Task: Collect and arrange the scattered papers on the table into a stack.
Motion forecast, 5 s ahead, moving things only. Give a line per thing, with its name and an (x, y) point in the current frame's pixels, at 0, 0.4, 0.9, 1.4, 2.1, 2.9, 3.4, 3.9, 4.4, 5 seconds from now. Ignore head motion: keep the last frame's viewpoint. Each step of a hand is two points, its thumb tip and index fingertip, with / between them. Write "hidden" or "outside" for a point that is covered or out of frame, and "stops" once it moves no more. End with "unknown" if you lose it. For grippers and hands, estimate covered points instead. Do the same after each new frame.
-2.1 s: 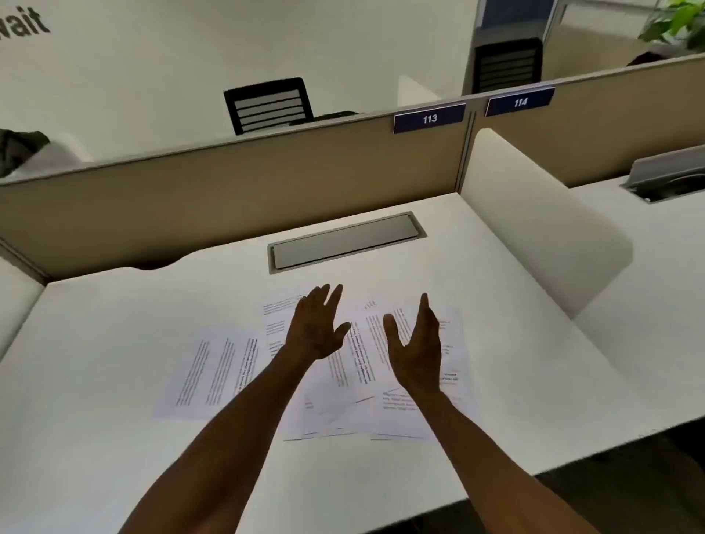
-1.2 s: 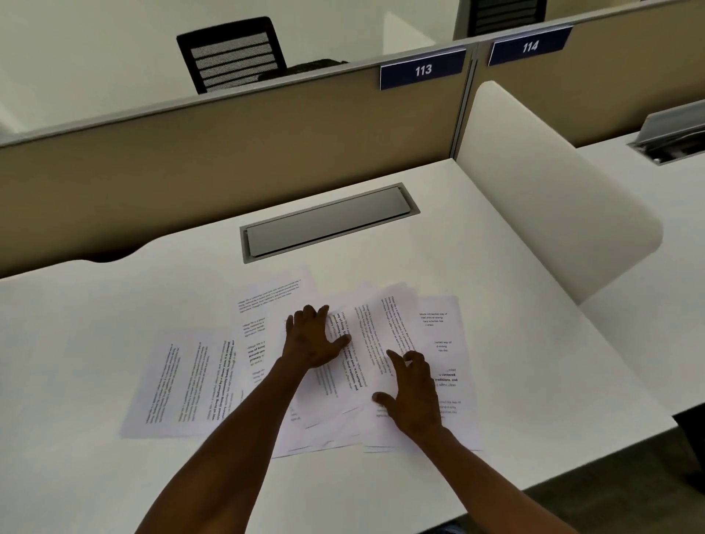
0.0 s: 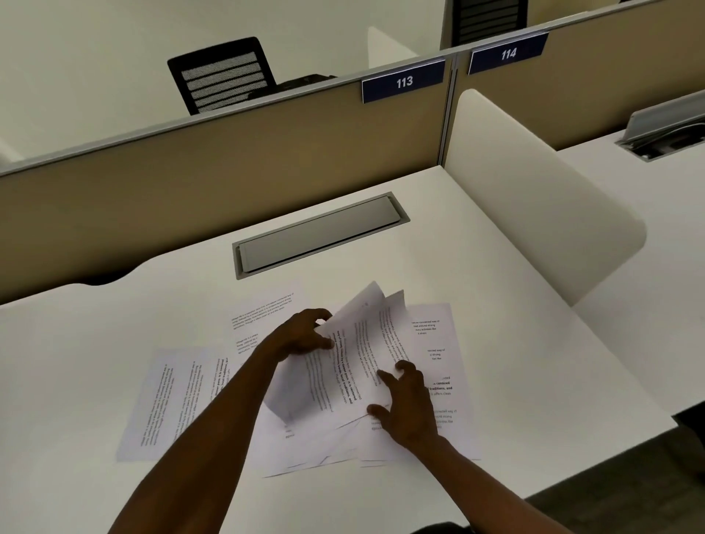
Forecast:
stack of printed papers: (347, 358) (357, 327) (434, 371) (422, 379) (421, 378) (433, 383) (411, 381) (347, 377) (334, 381) (324, 385)
printed paper sheet: hidden (299, 396) (299, 396) (299, 396) (299, 396) (299, 396) (299, 396) (269, 369) (257, 373) hidden
left hand: (337, 344)/(332, 324) (336, 312)/(343, 293) (369, 390)/(355, 371) (388, 388)/(354, 362) (396, 376)/(363, 359) (404, 376)/(395, 334) (369, 384)/(355, 343) (295, 383)/(278, 385) (290, 380)/(254, 375) (293, 380)/(267, 367)
right hand: (367, 403)/(380, 366) (410, 334)/(392, 342) (457, 374)/(467, 340) (450, 380)/(468, 360) (443, 375)/(460, 361) (443, 361)/(460, 352) (442, 365)/(438, 341) (381, 362)/(390, 331) (364, 364)/(375, 336) (347, 369)/(358, 341)

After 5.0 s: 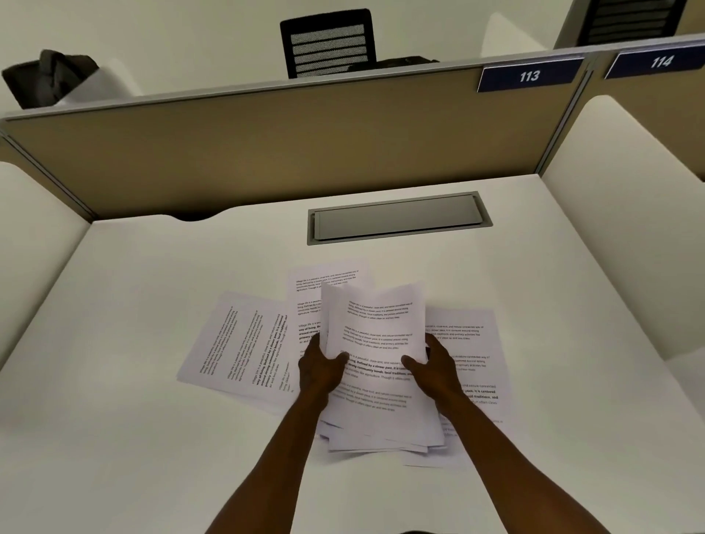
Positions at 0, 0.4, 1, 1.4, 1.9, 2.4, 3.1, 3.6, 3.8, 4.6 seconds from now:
stack of printed papers: (378, 367) (364, 361) (319, 321) (400, 335) (444, 377) (434, 385) (440, 387) (441, 361) (431, 371) (423, 379)
printed paper sheet: hidden hidden hidden hidden (347, 370) (347, 370) (347, 370) (347, 370) (347, 370) (351, 341)
left hand: (349, 353)/(325, 335) (336, 343)/(329, 320) (293, 307)/(305, 291) (359, 324)/(364, 302) (412, 368)/(388, 349) (409, 364)/(371, 349) (402, 371)/(388, 342) (393, 352)/(384, 322) (373, 336)/(368, 324) (358, 353)/(317, 331)
right hand: (403, 358)/(418, 334) (399, 349)/(410, 333) (405, 341)/(400, 338) (465, 296)/(415, 307) (476, 370)/(479, 341) (465, 382)/(480, 354) (465, 383)/(470, 358) (479, 354)/(477, 337) (463, 363)/(466, 339) (457, 376)/(466, 352)

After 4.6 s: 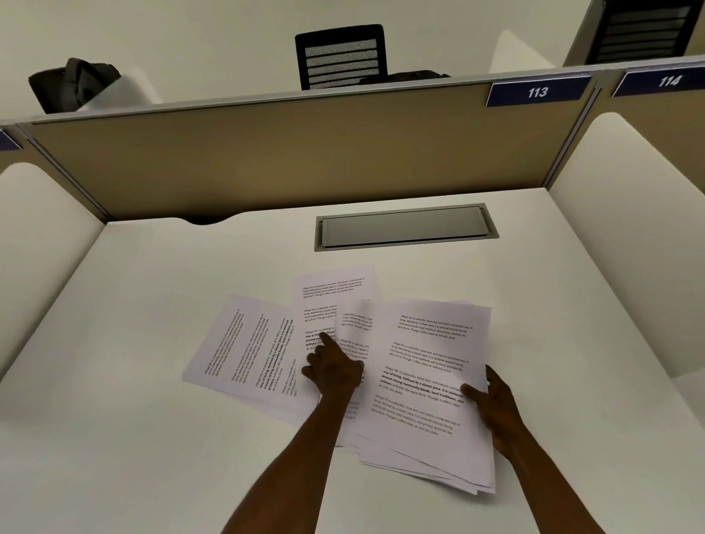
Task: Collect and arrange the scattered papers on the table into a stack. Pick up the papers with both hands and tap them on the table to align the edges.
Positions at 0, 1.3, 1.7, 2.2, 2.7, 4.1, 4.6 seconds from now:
stack of printed papers: (425, 388) (393, 389) (401, 393) (374, 340) (352, 333) (375, 342) (275, 350)
left hand: (361, 360)/(321, 336) (361, 385)/(352, 351) (361, 381)/(351, 352) (309, 336)/(307, 345) (327, 349)/(287, 343) (345, 360)/(324, 339) (260, 389)/(250, 386)
right hand: (460, 386)/(469, 363) (426, 375)/(442, 352) (434, 385)/(426, 375) (402, 338)/(405, 310) (380, 324)/(383, 304) (398, 330)/(393, 309) (293, 316)/(285, 296)

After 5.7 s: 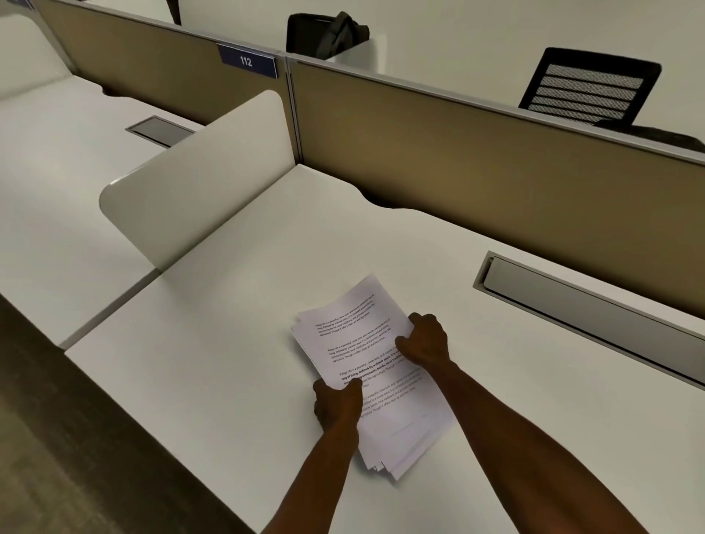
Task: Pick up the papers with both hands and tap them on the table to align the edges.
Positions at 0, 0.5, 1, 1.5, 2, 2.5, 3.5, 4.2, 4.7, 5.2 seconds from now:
stack of printed papers: (372, 369) (379, 379) (394, 382) (419, 402) (490, 397) (554, 416) (561, 409) (572, 408) (572, 414) (589, 413)
left hand: (359, 384)/(335, 381) (364, 378)/(338, 384) (371, 365)/(345, 360) (388, 392)/(372, 372) (450, 390)/(440, 359) (511, 412)/(497, 382) (524, 410)/(506, 375) (528, 397)/(522, 370) (523, 394)/(517, 372) (591, 376)/(571, 288)
right hand: (398, 341)/(409, 323) (400, 335)/(421, 320) (414, 342)/(434, 339) (456, 374)/(459, 356) (536, 401)/(550, 378) (606, 451)/(608, 428) (583, 454)/(596, 434) (609, 443)/(623, 425) (605, 443)/(611, 426) (647, 436)/(642, 432)

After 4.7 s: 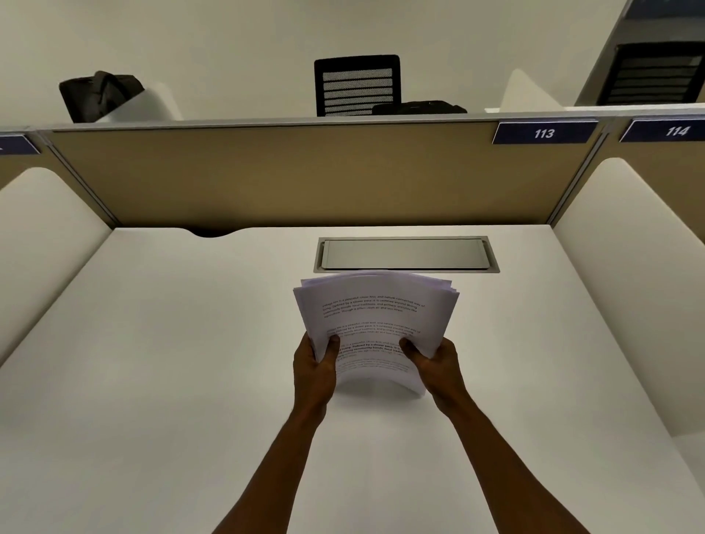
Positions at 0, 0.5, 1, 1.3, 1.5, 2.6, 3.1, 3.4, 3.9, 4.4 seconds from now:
stack of printed papers: (376, 333) (374, 326) (357, 339) (363, 347) (363, 356) (369, 350) (366, 333) (350, 327) (356, 344) (355, 341)
left hand: (336, 337)/(331, 323) (333, 299)/(290, 244) (301, 322)/(300, 304) (312, 342)/(306, 325) (317, 358)/(309, 339) (301, 326)/(261, 281) (341, 310)/(347, 307) (313, 321)/(315, 317) (325, 346)/(322, 336) (323, 342)/(317, 327)
right hand: (401, 341)/(404, 328) (411, 321)/(407, 320) (456, 345)/(439, 317) (417, 349)/(419, 324) (410, 358)/(414, 340) (417, 334)/(413, 324) (400, 315)/(397, 305) (412, 353)/(399, 306) (379, 351)/(382, 334) (380, 346)/(386, 329)

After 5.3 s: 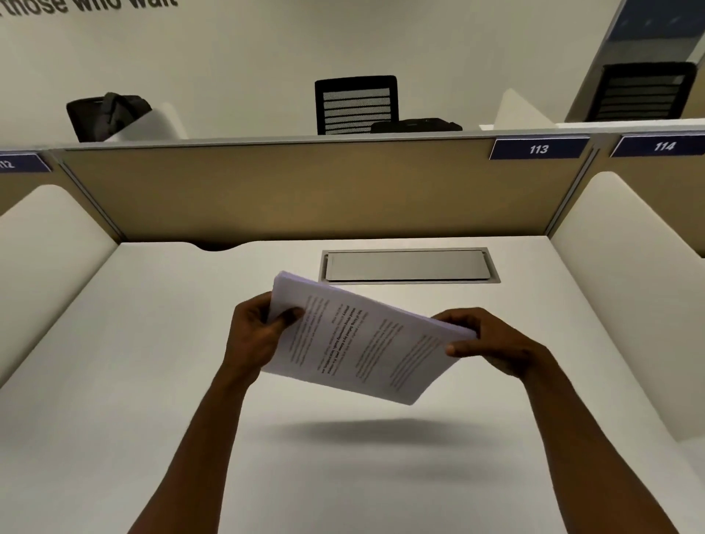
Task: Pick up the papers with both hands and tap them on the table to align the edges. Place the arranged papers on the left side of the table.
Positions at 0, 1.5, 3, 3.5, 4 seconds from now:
stack of printed papers: (358, 341) (365, 346) (274, 343) (274, 337) (177, 286)
left hand: (300, 309)/(302, 304) (330, 336)/(312, 283) (246, 335)/(229, 327) (238, 353)/(235, 338) (130, 291)/(117, 279)
right hand: (443, 344)/(426, 326) (395, 327)/(395, 328) (307, 346)/(304, 333) (305, 344)/(304, 334) (200, 291)/(213, 274)

